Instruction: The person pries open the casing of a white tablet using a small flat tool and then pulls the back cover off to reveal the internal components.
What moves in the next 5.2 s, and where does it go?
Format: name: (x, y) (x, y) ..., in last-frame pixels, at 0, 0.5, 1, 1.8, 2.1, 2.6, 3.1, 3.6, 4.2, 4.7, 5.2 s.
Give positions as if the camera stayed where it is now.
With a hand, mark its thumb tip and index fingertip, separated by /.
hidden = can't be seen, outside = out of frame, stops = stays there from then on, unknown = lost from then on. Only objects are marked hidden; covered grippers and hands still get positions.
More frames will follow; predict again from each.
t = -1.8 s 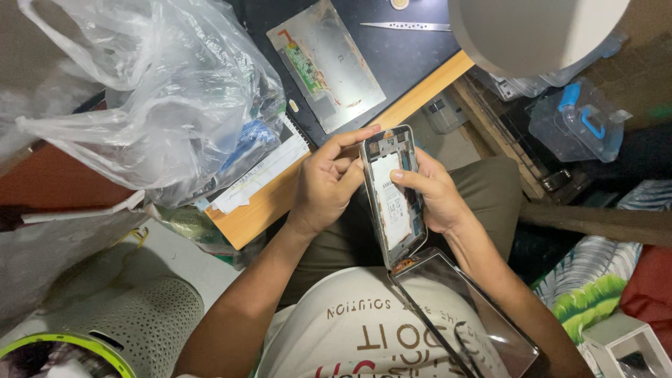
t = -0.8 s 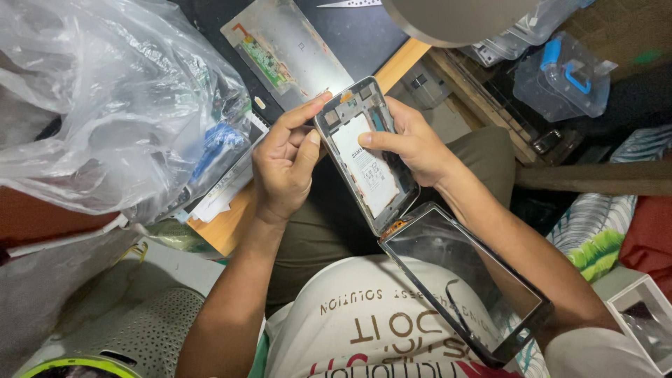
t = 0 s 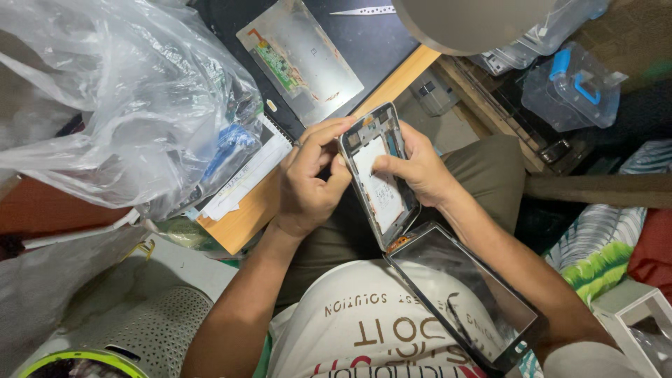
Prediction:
tablet body with Samsung battery: (380, 176) (388, 186) (389, 206) (384, 209) (390, 206) (392, 201) (393, 203) (407, 192) (413, 156) (389, 114) (380, 84)
white tablet back cover: hidden hidden hidden hidden hidden hidden (382, 204) (399, 205) (397, 176) (374, 148) (337, 141)
white-framed touchscreen glass: (465, 297) (474, 302) (466, 307) (390, 210) (398, 205) (399, 200) (400, 201) hidden hidden hidden hidden
left hand: (340, 156)/(346, 126) (357, 163)/(357, 124) (352, 178)/(361, 153) (352, 183)/(358, 155) (366, 188)/(363, 143) (367, 188)/(371, 154) (354, 181)/(363, 158) (367, 146)/(367, 141) (350, 110)/(359, 127) (354, 97)/(326, 92) (285, 95)/(284, 82)
right hand: (375, 162)/(369, 130) (389, 167)/(377, 141) (444, 197)/(409, 192) (385, 250)/(418, 167) (381, 231)/(399, 154) (392, 231)/(388, 156) (395, 233)/(389, 162) (419, 207)/(384, 159) (432, 169)/(392, 144) (407, 129)/(362, 104) (404, 74)/(359, 62)

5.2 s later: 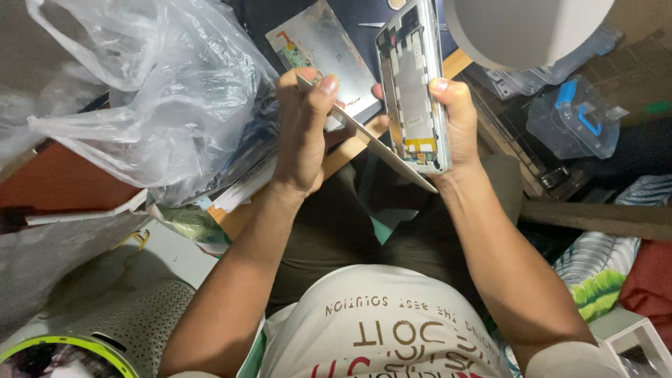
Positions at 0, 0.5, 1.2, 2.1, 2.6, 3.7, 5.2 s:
tablet body with Samsung battery: (414, 86) (442, 95) (448, 129) (428, 117) (427, 120) (429, 143) (428, 103)
white tablet back cover: (368, 136) (313, 155) (317, 61) (315, 74) (310, 67) (328, 79) (344, 183)
silver display panel with green circuit board: (323, 58) (323, 58) (323, 58) (323, 58) (323, 58) (298, 18) hidden
left hand: (327, 86)/(320, 74) (254, 98)/(286, 59) (280, 6)/outside (342, 163)/(299, 117) (345, 153)/(300, 109) (339, 125)/(305, 103) (322, 220)/(325, 223)
right hand: (441, 78)/(394, 63) (494, 83)/(435, 54) (493, 121)/(437, 85) (482, 111)/(414, 80) (476, 115)/(409, 81) (478, 139)/(409, 102) (445, 106)/(403, 74)

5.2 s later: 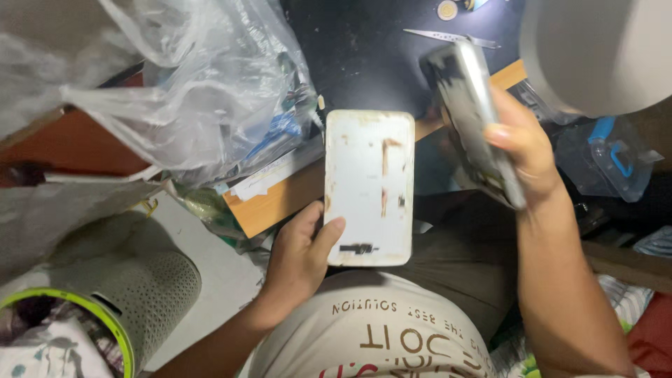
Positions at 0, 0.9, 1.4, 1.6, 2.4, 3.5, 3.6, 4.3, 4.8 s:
tablet body with Samsung battery: (472, 124) (376, 69) (376, 69) (376, 69) (376, 69) (377, 63) (378, 64) (393, 116) (394, 114)
white tablet back cover: (369, 188) (144, 256) (185, 237) (209, 211) (211, 193) hidden hidden hidden hidden
white-framed touchscreen glass: hidden (378, 70) (378, 70) (378, 70) (378, 70) (377, 64) (378, 64) (396, 115) (397, 112)
left hand: (341, 221)/(343, 225) (104, 282)/(112, 265) (152, 267)/(163, 254) (189, 238)/(198, 226) (193, 202)/(199, 196) (348, 239)/(344, 204) (363, 211)/(355, 177) (372, 137)/(379, 108) (372, 133)/(382, 110)
right hand: (491, 130)/(450, 89) (303, 246)/(290, 226) (257, 252)/(233, 250) (248, 261)/(221, 254) (243, 250)/(251, 246) (375, 138)/(432, 64) (379, 137)/(433, 66) (408, 186)/(433, 135) (408, 185)/(433, 136)

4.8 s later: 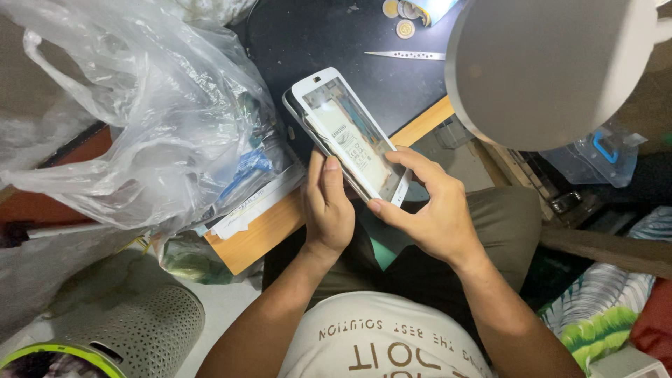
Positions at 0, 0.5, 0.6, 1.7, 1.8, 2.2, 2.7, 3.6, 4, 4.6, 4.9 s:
tablet body with Samsung battery: (349, 141) (351, 134) (347, 133) (356, 132) (355, 132) (356, 128) (346, 104) (326, 108) stops
white-framed touchscreen glass: (352, 138) (359, 128) (368, 122) (467, 231) (466, 254) (468, 245) (459, 263) (417, 252) (282, 291) hidden hidden
left hand: (331, 161)/(340, 135) (347, 165)/(348, 150) (353, 168)/(346, 146) (353, 172)/(347, 154) (351, 172)/(346, 152) (353, 169)/(346, 153) (350, 147)/(335, 123) (341, 174)/(303, 131) (192, 294)/(187, 275) (169, 260)/(167, 261) (170, 278)/(171, 280)
right hand: (374, 206)/(392, 154) (369, 211)/(411, 130) (370, 212)/(414, 125) (422, 205)/(422, 200) (423, 206)/(424, 204) (419, 212)/(431, 210) (411, 230)/(421, 230) (444, 207)/(450, 208) (357, 270)/(351, 264) (187, 295)/(182, 280) (188, 282)/(182, 268)

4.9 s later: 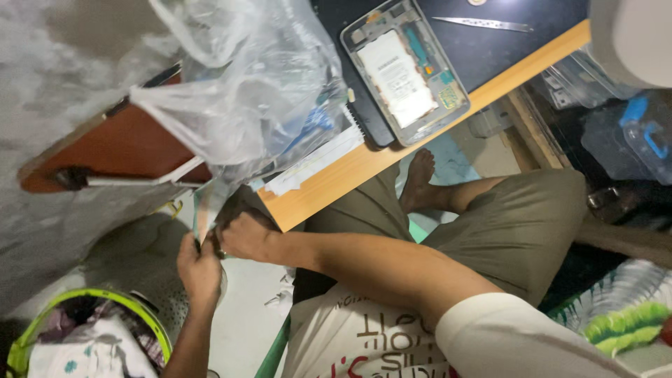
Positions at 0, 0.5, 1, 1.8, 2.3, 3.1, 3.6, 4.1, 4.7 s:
tablet body with Samsung battery: (404, 69) (404, 69) (413, 73) (423, 79) (412, 95) (430, 97) (497, 93) (487, 106) (473, 136)
left hand: (207, 238)/(208, 241) (215, 229)/(191, 219) (404, 174)/(411, 134) (386, 111)/(392, 95) (382, 122)/(387, 111) (399, 116)/(402, 114) (467, 89)/(477, 47) (438, 95)/(436, 87) (435, 91)/(435, 76)
right hand: (225, 244)/(220, 230) (327, 239)/(317, 222) (468, 113)/(462, 113) (424, 161)/(434, 148) (419, 174)/(446, 141) (439, 166)/(448, 122) (524, 105)/(517, 92) (527, 92)/(507, 78) (501, 101)/(481, 93)

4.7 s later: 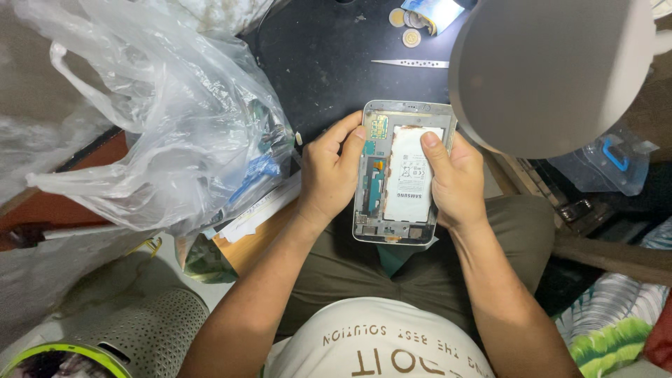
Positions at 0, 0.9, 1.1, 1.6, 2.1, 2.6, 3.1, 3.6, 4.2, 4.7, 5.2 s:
tablet body with Samsung battery: (403, 172) (397, 191) (400, 190) (401, 192) (421, 207) (439, 209) (440, 211) (447, 225) (427, 173) (416, 185) (412, 178)
left hand: (363, 129)/(364, 112) (349, 122)/(361, 147) (356, 128)/(363, 150) (353, 131)/(360, 156) (371, 152)/(382, 148) (373, 191)/(394, 166) (369, 194)/(390, 153) (382, 212)/(400, 174) (365, 205)/(357, 171) (372, 178)/(376, 159) (370, 185)/(374, 146)
right hand: (429, 134)/(413, 123) (442, 146)/(408, 146) (447, 143)/(411, 143) (450, 147)/(413, 146) (435, 151)/(414, 164) (417, 162)/(403, 167) (411, 172)/(399, 173) (416, 218)/(407, 200) (473, 171)/(467, 147) (427, 163)/(424, 145) (424, 154)/(416, 143)

